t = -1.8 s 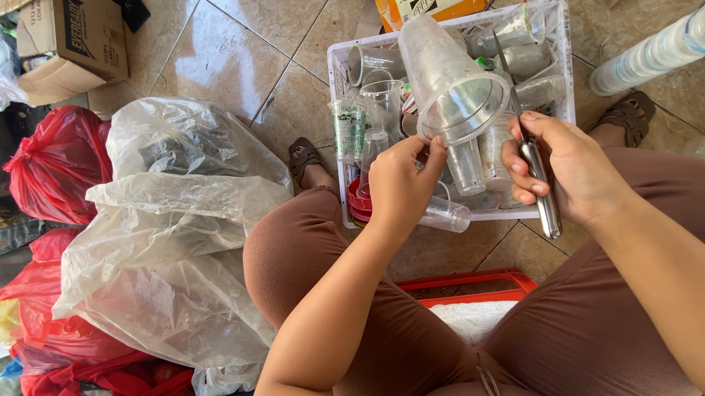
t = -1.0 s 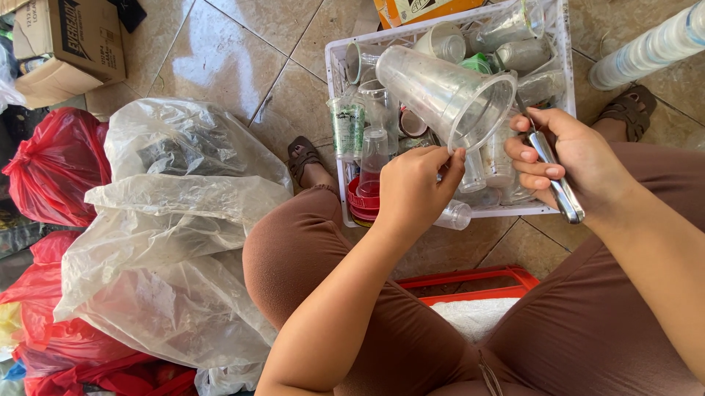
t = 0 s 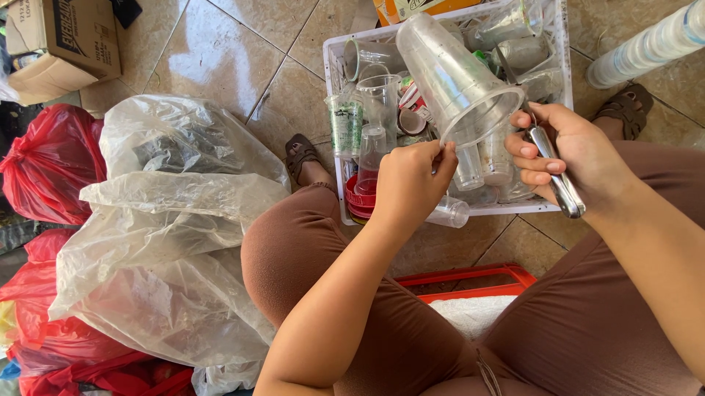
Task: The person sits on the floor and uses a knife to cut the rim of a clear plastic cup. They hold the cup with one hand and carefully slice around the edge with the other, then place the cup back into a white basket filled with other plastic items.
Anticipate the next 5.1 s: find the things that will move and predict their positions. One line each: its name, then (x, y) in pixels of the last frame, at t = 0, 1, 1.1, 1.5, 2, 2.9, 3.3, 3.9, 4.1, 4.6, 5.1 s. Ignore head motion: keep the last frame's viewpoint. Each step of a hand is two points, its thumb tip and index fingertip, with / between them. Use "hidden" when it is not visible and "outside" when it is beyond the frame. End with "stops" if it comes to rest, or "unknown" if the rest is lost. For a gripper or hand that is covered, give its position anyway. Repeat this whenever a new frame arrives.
large clear plastic cup: (455, 80) (455, 82) (448, 75) (453, 83) (434, 83) (439, 82) (465, 104) (462, 99) (451, 78) (428, 61) (430, 66)
knife with a brown and steel handle: (538, 130) (530, 130) (528, 134) (527, 138) (524, 141) (526, 135) (534, 106) (541, 104) (533, 102) (496, 150) (509, 144)
left hand: (449, 148)/(434, 171) (436, 144)/(422, 164) (428, 140)/(416, 161) (427, 143)/(420, 155) (420, 140)/(409, 161) (427, 135)/(416, 155) (437, 141)/(433, 161) (459, 139)/(478, 165) (450, 137)/(470, 153) (433, 127)/(447, 142) (434, 130)/(444, 146)
right hand: (530, 104)/(528, 123) (529, 104)/(521, 125) (526, 107)/(519, 129) (524, 110)/(517, 132) (519, 113)/(513, 137) (514, 117)/(511, 131) (501, 138)/(526, 119) (495, 141)/(531, 123) (489, 143)/(514, 121) (497, 123)/(492, 151) (510, 113)/(505, 143)

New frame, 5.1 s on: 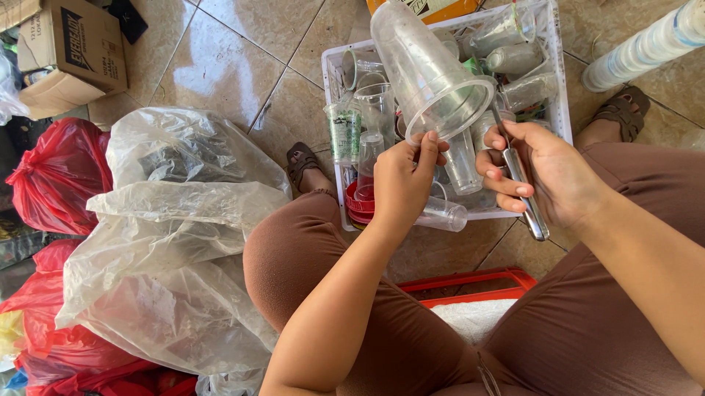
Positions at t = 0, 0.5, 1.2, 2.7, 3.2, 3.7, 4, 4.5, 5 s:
large clear plastic cup: (427, 74) (441, 83) (428, 76) (429, 86) (448, 103) (428, 86) (428, 85) (444, 84) (422, 79)
knife with a brown and steel handle: (508, 148) (514, 142) (507, 141) (509, 139) (519, 131) (510, 138) stops
left hand: (432, 136)/(443, 151) (444, 143)/(446, 165) (429, 138)/(431, 159) (427, 140)/(426, 163) (445, 156)/(428, 176) (423, 140)/(412, 168) (426, 142)/(410, 163) (423, 145)/(409, 170) (414, 137)/(407, 165)
right hand: (507, 118)/(504, 147) (514, 112)/(510, 140) (506, 116)/(502, 142) (505, 116)/(502, 141) (516, 108)/(512, 133) (506, 119)/(500, 140) (508, 118)/(501, 139) (507, 118)/(504, 140) (504, 121)/(500, 144)

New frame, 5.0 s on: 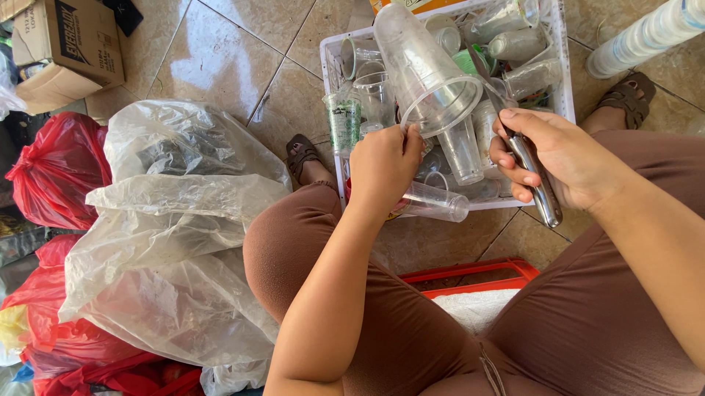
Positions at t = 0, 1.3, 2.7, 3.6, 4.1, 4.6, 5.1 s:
large clear plastic cup: (422, 70) (426, 74) (419, 72) (430, 81) (432, 87) (437, 92) (431, 96)
knife with a brown and steel handle: (513, 133) (511, 132) (505, 134) (501, 134) (499, 136) stops
left hand: (414, 130)/(408, 159) (413, 132)/(400, 153) (403, 131)/(391, 153) (410, 138)/(402, 158) (413, 149)/(408, 163) (410, 156)/(405, 168) (410, 157)/(405, 169)
right hand: (506, 112)/(503, 136) (504, 112)/(501, 137) (498, 119)/(498, 144) (494, 121)/(493, 146) (492, 124)/(487, 141) (490, 126)/(484, 143) (484, 129)/(480, 144)

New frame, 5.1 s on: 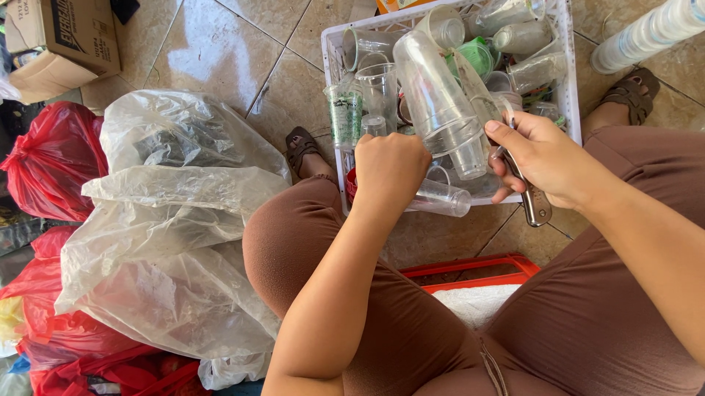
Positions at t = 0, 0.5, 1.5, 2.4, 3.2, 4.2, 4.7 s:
large clear plastic cup: (435, 92) (427, 96) (427, 100) (435, 85) (429, 49) (408, 38) (453, 210)
knife with a brown and steel handle: (500, 136) (500, 134) (534, 91) (535, 81) (576, 69) (603, 71) (493, 214)
left hand: (413, 155)/(407, 167) (418, 155)/(413, 166) (413, 145)/(398, 160) (405, 131)/(395, 146) (404, 110)/(395, 134) (403, 105)/(395, 130) (403, 323)/(381, 312)
right hand: (490, 127)/(485, 142) (490, 122)/(485, 139) (543, 61)/(522, 115) (532, 68)/(531, 94) (567, 64)/(563, 82) (550, 86)/(570, 75) (475, 201)/(453, 168)

